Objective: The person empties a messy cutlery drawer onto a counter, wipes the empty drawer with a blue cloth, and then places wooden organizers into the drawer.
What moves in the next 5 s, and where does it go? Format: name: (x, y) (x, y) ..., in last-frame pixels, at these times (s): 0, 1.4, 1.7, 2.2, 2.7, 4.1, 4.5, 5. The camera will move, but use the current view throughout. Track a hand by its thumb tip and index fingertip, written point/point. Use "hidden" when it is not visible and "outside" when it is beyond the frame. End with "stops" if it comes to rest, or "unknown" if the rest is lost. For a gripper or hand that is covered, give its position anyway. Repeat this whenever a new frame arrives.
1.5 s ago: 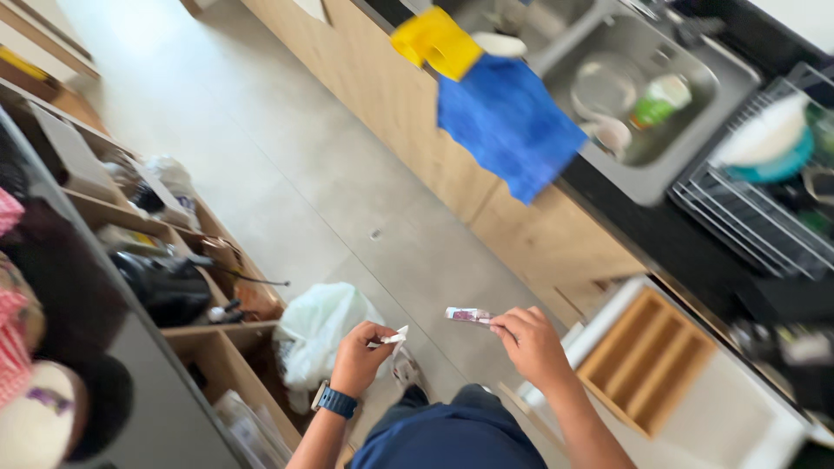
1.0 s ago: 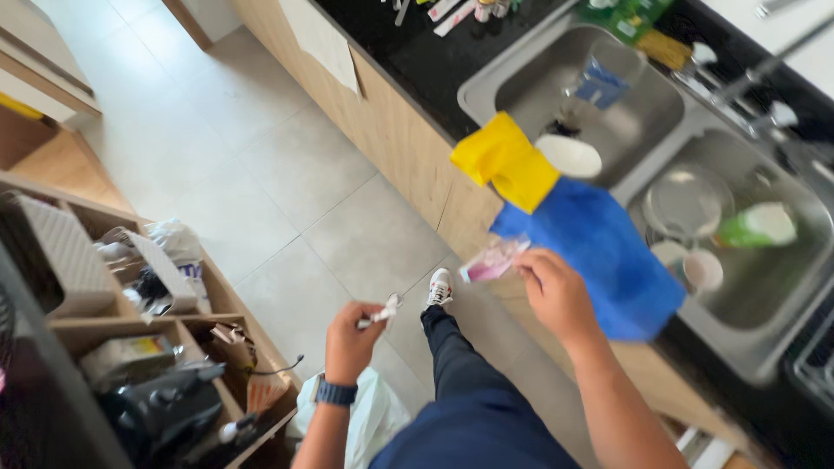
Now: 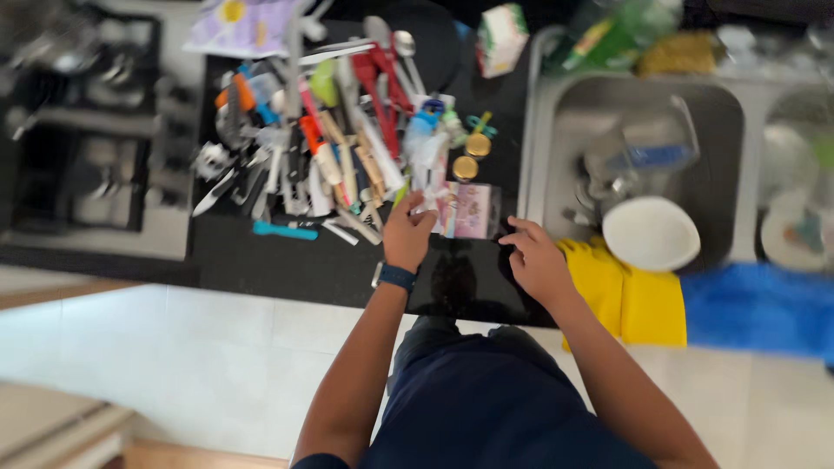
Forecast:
left hand: (432, 216)/(420, 199) outside outside outside outside outside outside outside
right hand: (519, 253)/(503, 244) outside outside outside outside outside outside outside

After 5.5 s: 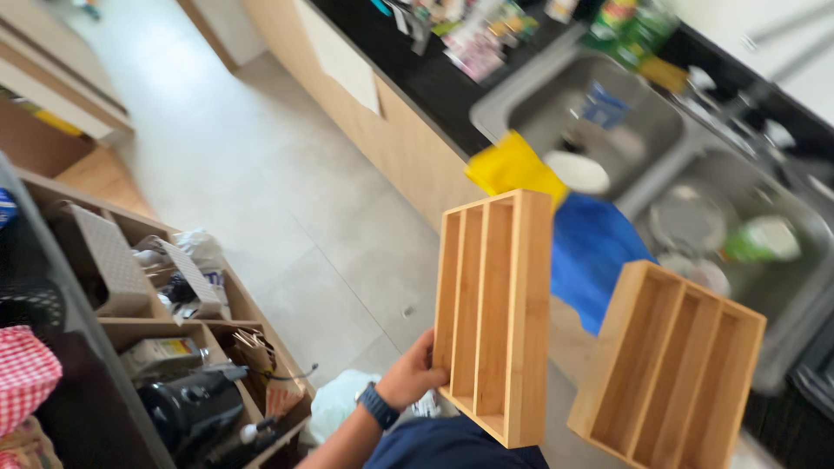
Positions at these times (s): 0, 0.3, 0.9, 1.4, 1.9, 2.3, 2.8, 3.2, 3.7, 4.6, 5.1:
wooden cutlery organizer: (491, 317) (399, 195) (298, 41) outside outside outside outside outside outside outside outside
wooden cutlery organizer: (670, 371) (562, 220) (386, 69) outside outside outside outside outside outside outside outside
left hand: (447, 375)/(455, 329) (374, 267)/(372, 235) (281, 110)/(282, 93) outside outside outside outside outside outside outside outside
right hand: (688, 429)/(684, 417) (583, 273)/(583, 261) (386, 75)/(383, 89) outside/(306, 7) outside outside outside outside outside outside outside

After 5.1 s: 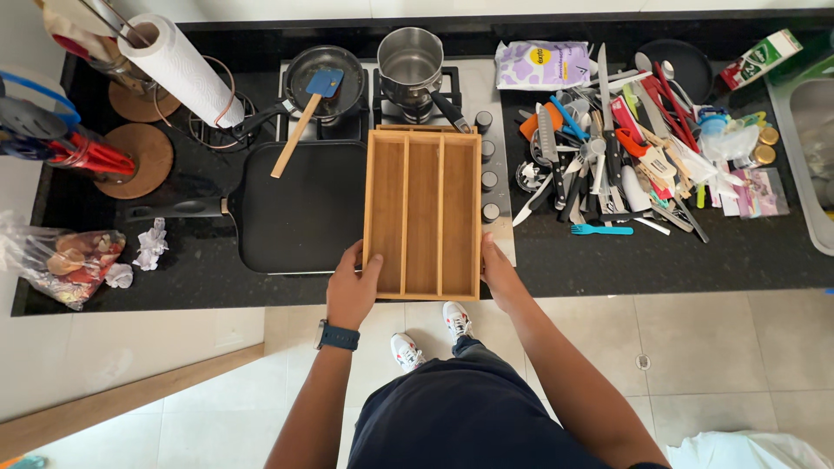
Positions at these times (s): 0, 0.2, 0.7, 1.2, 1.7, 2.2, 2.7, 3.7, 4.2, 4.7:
left hand: (378, 255)/(362, 243) (374, 267)/(353, 254) (512, 356)/(510, 341) (790, 437)/(774, 430) outside outside outside outside outside outside
right hand: (488, 227)/(474, 232) (505, 248)/(493, 246) (569, 357)/(559, 355) outside outside outside outside outside outside outside

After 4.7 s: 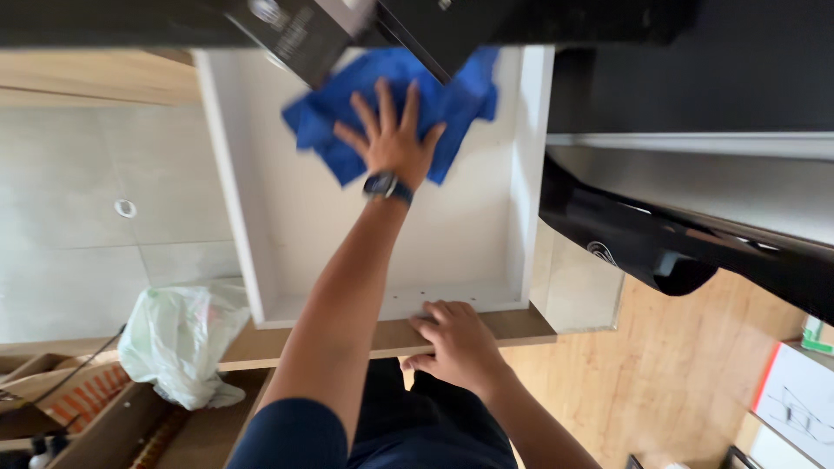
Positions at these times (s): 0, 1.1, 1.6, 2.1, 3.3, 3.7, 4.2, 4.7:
blue cloth: (391, 111) (330, 155) (312, 193) (321, 254) (396, 304) (531, 209) (515, 92) (300, 108)
left hand: (447, 133)/(419, 93) (367, 173)/(374, 149) (325, 183)/(333, 178) (325, 255)/(332, 253) (413, 316)/(419, 301) (542, 207)/(567, 201) (513, 90)/(554, 76) (288, 114)/(287, 78)
right hand: (405, 365)/(413, 322) (398, 316)/(426, 321) (369, 354)/(388, 320) (383, 376)/(383, 331) (507, 348)/(519, 339) (500, 337)/(524, 332) (508, 331)/(511, 341) (503, 333)/(509, 342)

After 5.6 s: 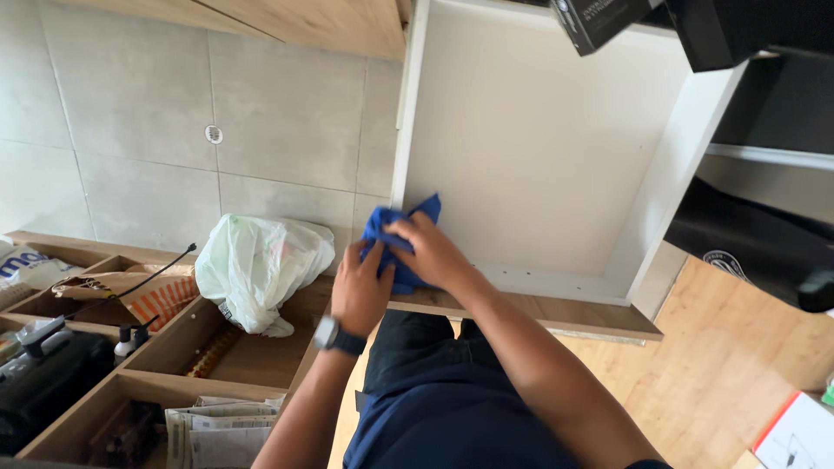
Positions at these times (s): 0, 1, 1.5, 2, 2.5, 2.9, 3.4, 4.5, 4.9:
blue cloth: (397, 244) (566, 265) (606, 191) (591, 243) (623, 320) (612, 286) (518, 292) (188, 91) outside
white drawer with wooden front: (547, 163) (547, 163) (547, 163) (547, 163) (536, 177) (538, 145) (533, 130) stops
left hand: (392, 266)/(384, 239) (541, 325)/(531, 288) (544, 319)/(529, 285) (541, 318)/(526, 282) (491, 317)/(488, 299) (487, 266)/(488, 251) (483, 354)/(467, 295) outside outside
right hand: (397, 244)/(390, 221) (564, 285)/(558, 269) (595, 207)/(598, 194) (571, 252)/(567, 246) (601, 355)/(604, 320) (624, 327)/(635, 325) (565, 392)/(583, 366) (218, 122)/(202, 78) outside

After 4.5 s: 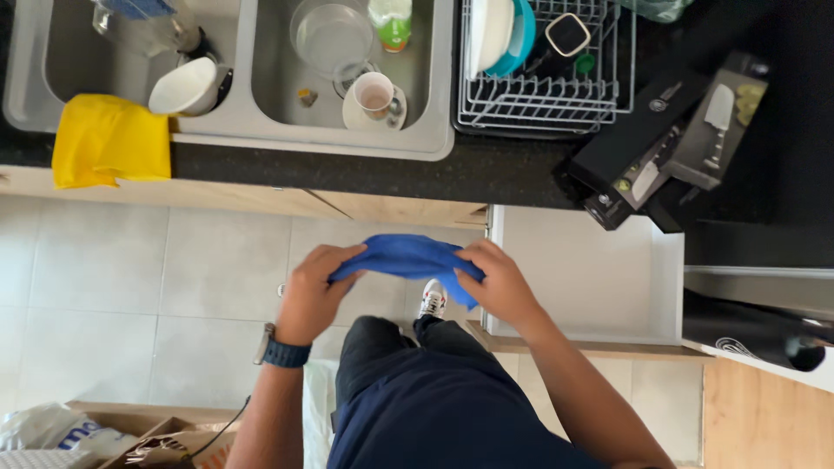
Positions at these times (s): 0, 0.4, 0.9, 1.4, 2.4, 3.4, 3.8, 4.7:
blue cloth: (407, 261) (355, 172) (365, 171) (365, 171) hidden hidden hidden hidden
left hand: (365, 273)/(365, 248) (296, 173)/(286, 135) (270, 245)/(274, 233) (139, 319)/(147, 320) outside outside outside outside
right hand: (455, 275)/(452, 255) (375, 198)/(373, 165) (361, 230)/(364, 205) (126, 265)/(134, 261) outside outside outside outside

